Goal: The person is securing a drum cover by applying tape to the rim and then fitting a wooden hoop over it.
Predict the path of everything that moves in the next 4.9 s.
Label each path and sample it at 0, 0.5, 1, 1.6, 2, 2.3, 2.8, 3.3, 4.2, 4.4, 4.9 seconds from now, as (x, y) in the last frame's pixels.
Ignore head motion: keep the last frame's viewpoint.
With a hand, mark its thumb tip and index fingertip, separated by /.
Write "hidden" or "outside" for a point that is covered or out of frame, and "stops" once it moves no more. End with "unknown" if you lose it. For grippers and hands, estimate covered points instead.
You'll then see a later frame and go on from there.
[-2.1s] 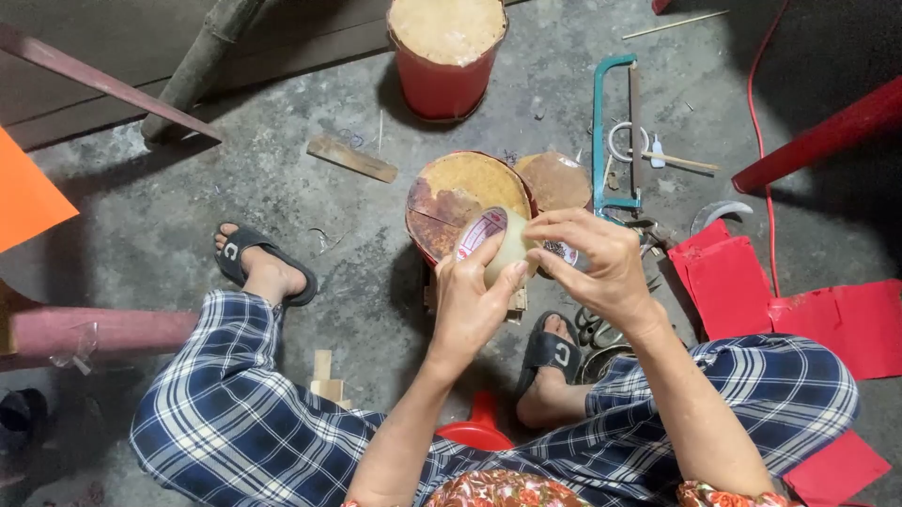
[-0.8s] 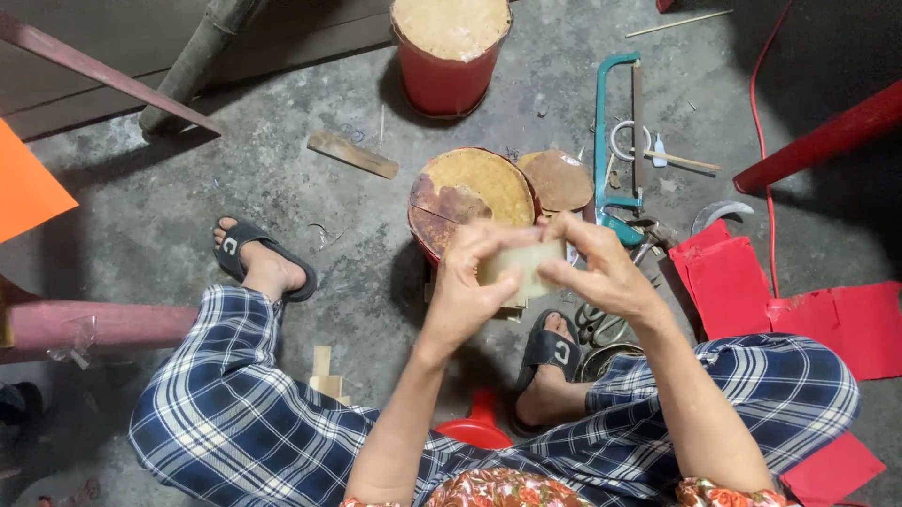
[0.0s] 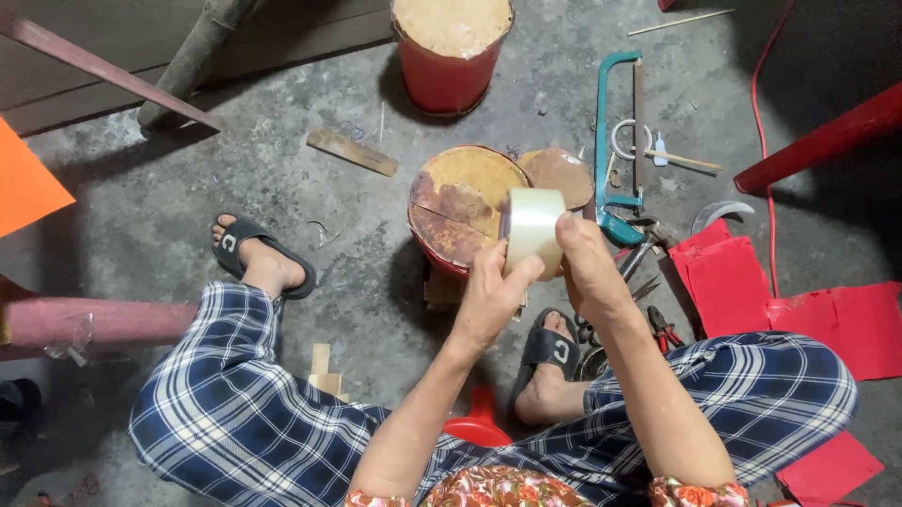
roll of clear packing tape: (534, 231) (552, 210) (552, 198) (559, 202) (555, 203) (553, 205) (568, 178) (502, 184) (512, 212) (506, 217) (510, 219)
left hand: (544, 267)/(538, 268) (553, 245)/(560, 232) (566, 234)/(562, 216) (568, 250)/(565, 230) (557, 256)/(561, 231) (567, 255)/(563, 222) (555, 231)/(495, 178) (500, 218)/(465, 173) (532, 249)/(523, 204) (533, 255)/(523, 208) (533, 260)/(529, 211)
right hand: (560, 217)/(517, 230) (584, 180)/(516, 161) (611, 161)/(511, 152) (611, 167)/(520, 157) (604, 166)/(517, 156) (601, 168)/(515, 158) (624, 174)/(593, 133) (525, 233)/(506, 276) (548, 229)/(552, 213) (553, 223)/(549, 222) (569, 221)/(560, 232)

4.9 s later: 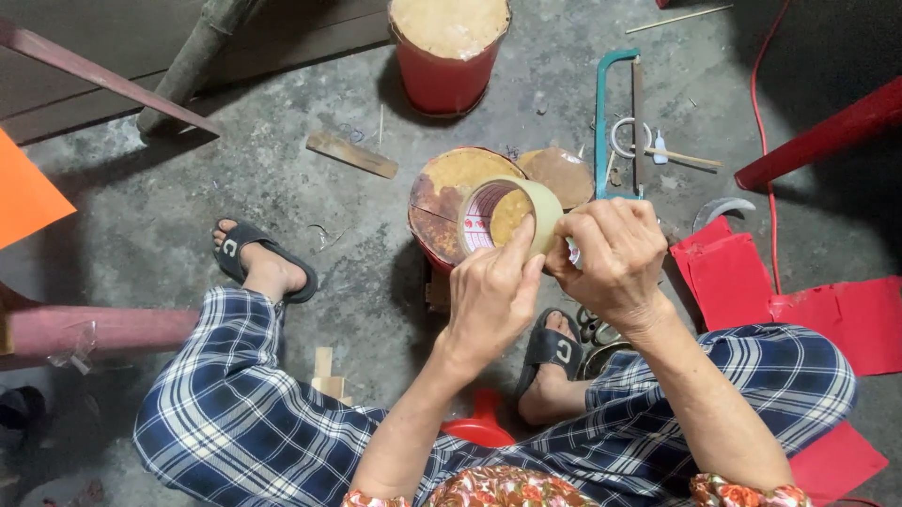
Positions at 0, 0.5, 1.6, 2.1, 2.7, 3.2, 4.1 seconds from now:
roll of clear packing tape: (510, 223) (517, 231) (522, 235) (530, 233) (518, 237) (519, 227) (523, 272)
left hand: (534, 263)/(529, 214) (539, 262)/(532, 217) (524, 257)/(524, 216) (537, 262)/(536, 222) (527, 257)/(527, 217) (549, 256)/(541, 211) (496, 289)/(516, 262)
right hand: (569, 224)/(561, 234) (546, 234)/(549, 216) (542, 239)/(550, 208) (569, 213)/(572, 228) (539, 227)/(541, 216) (567, 201)/(565, 215) (611, 215)/(608, 231)

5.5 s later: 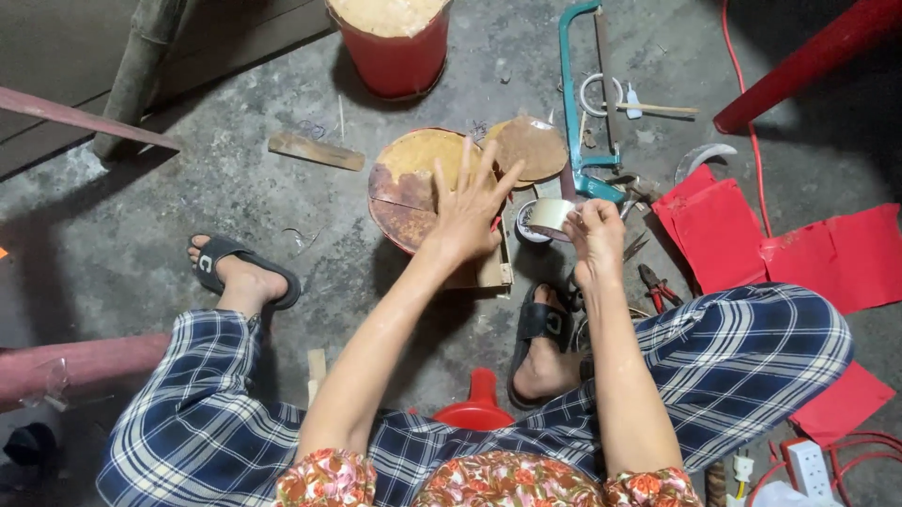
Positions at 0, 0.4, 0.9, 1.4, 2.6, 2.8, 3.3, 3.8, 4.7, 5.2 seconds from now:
roll of clear packing tape: (550, 218) (540, 197) (522, 172) (508, 177) (519, 183) (519, 187) (514, 182) (524, 208) (523, 227) (518, 224)
left hand: (491, 232)/(521, 165) (481, 261)/(426, 192) (499, 222)/(489, 162) (498, 215)/(508, 175) (488, 236)/(493, 221) (493, 235)/(494, 222) (484, 235)/(497, 215) (487, 229)/(498, 214) (483, 232)/(499, 214) (480, 244)/(500, 208)
right hand: (588, 200)/(584, 204) (577, 184)/(572, 188) (549, 164)/(546, 170) (532, 173)/(531, 177) (547, 186)/(545, 187) (545, 191)/(544, 192) (519, 207)/(519, 212) (489, 244)/(490, 242) (482, 265)/(479, 246) (488, 266)/(478, 253)

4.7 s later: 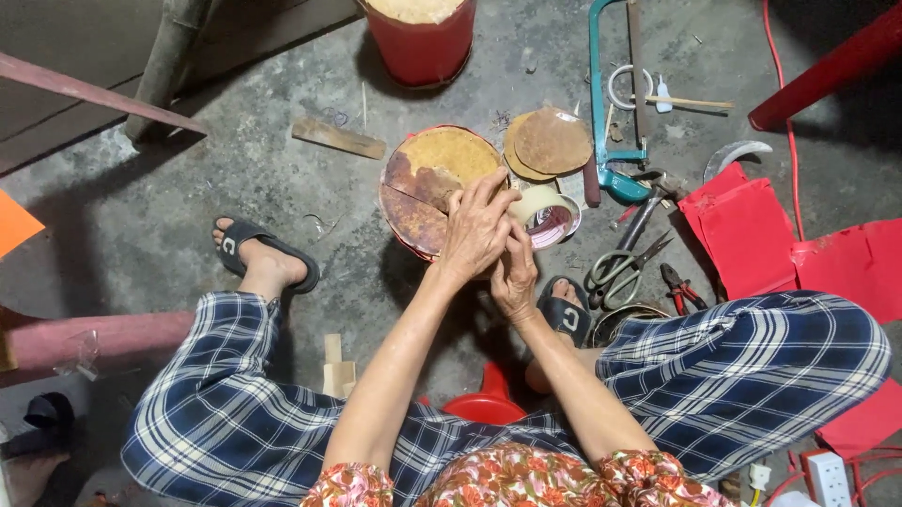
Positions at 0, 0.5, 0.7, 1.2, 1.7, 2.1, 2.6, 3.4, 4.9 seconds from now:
roll of clear packing tape: (543, 215) (537, 213) (536, 216) (543, 220) (545, 187) (546, 190) (543, 184) (546, 160) (537, 160)
left hand: (501, 219)/(518, 202) (497, 232)/(519, 196) (497, 238)/(519, 193) (498, 237)/(511, 213) (494, 242)/(510, 188) (493, 240)/(508, 191) (514, 221)/(514, 167) (503, 216)/(508, 181) (516, 150)/(506, 158)
right hand: (498, 253)/(496, 234) (505, 254)/(495, 241) (504, 256)/(493, 245) (540, 227)/(546, 221) (563, 164)/(566, 157) (572, 168)/(579, 166) (563, 160)/(563, 161) (568, 136)/(570, 138) (468, 287)/(486, 252)

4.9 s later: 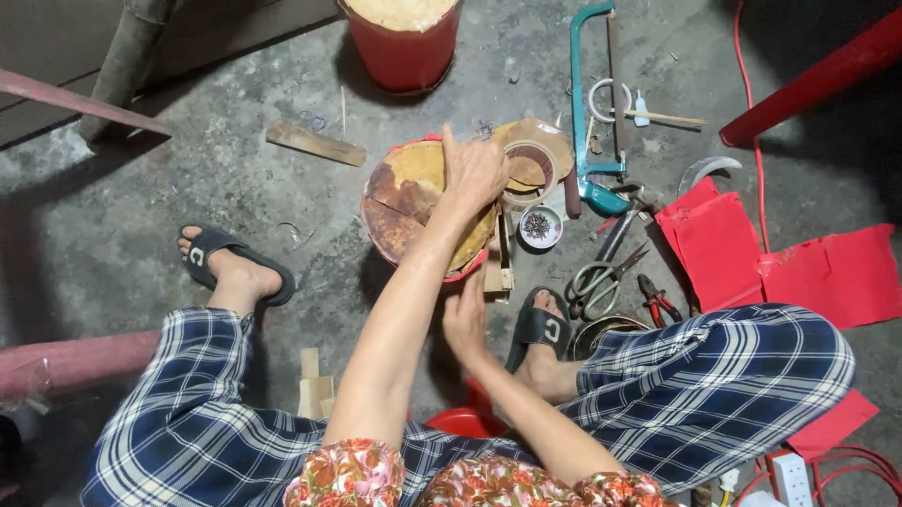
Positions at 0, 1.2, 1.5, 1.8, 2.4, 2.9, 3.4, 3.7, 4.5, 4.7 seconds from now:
roll of clear packing tape: (526, 172) (529, 193) (528, 194) (530, 192) stops
large metal scissors: (603, 283) (605, 277) (602, 244) (582, 280) (558, 265) (565, 253) (563, 241) (557, 260) (626, 240) (614, 258)
left hand: (505, 162)/(494, 169) (533, 180)/(504, 175) (534, 183)/(505, 173) (539, 180)/(506, 167) (539, 178)/(512, 174) (542, 183)/(512, 170) (540, 183)/(510, 170) (545, 180)/(511, 168) (524, 167)/(506, 169) (524, 168)/(505, 168)
right hand: (455, 299)/(473, 263) (591, 276)/(606, 295) (580, 258)/(592, 250) (578, 268)/(557, 289) (569, 257)/(566, 302) (574, 238)/(574, 288) (555, 217)/(576, 268) (544, 244)/(571, 286) (623, 264)/(650, 253) (613, 273)/(626, 271)

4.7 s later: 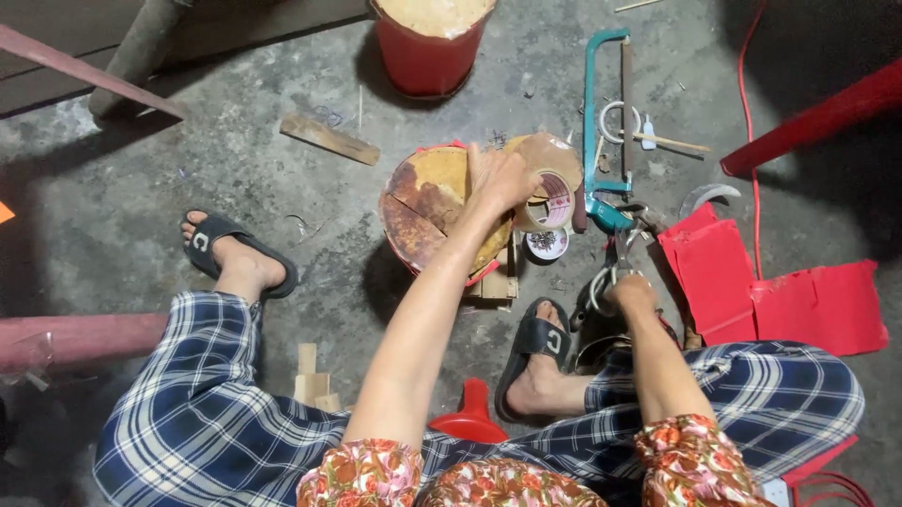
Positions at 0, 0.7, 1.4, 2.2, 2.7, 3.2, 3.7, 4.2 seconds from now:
roll of clear packing tape: (544, 201) (543, 207) (536, 216) (601, 214) (609, 199) (347, 167) (355, 183) (339, 200)
left hand: (540, 183)/(520, 182) (554, 185)/(526, 180) (514, 223)/(521, 184) (513, 205)/(521, 196) (539, 177)/(533, 159) (339, 172)/(342, 168) (347, 184)/(363, 161) (327, 209)/(364, 186)
right hand: (612, 292)/(624, 291) (546, 193)/(563, 192) (544, 207)/(531, 214) (616, 217)/(598, 221) (630, 204)/(601, 206) (599, 187)/(594, 151) (516, 203)/(514, 170) (541, 220)/(535, 209)

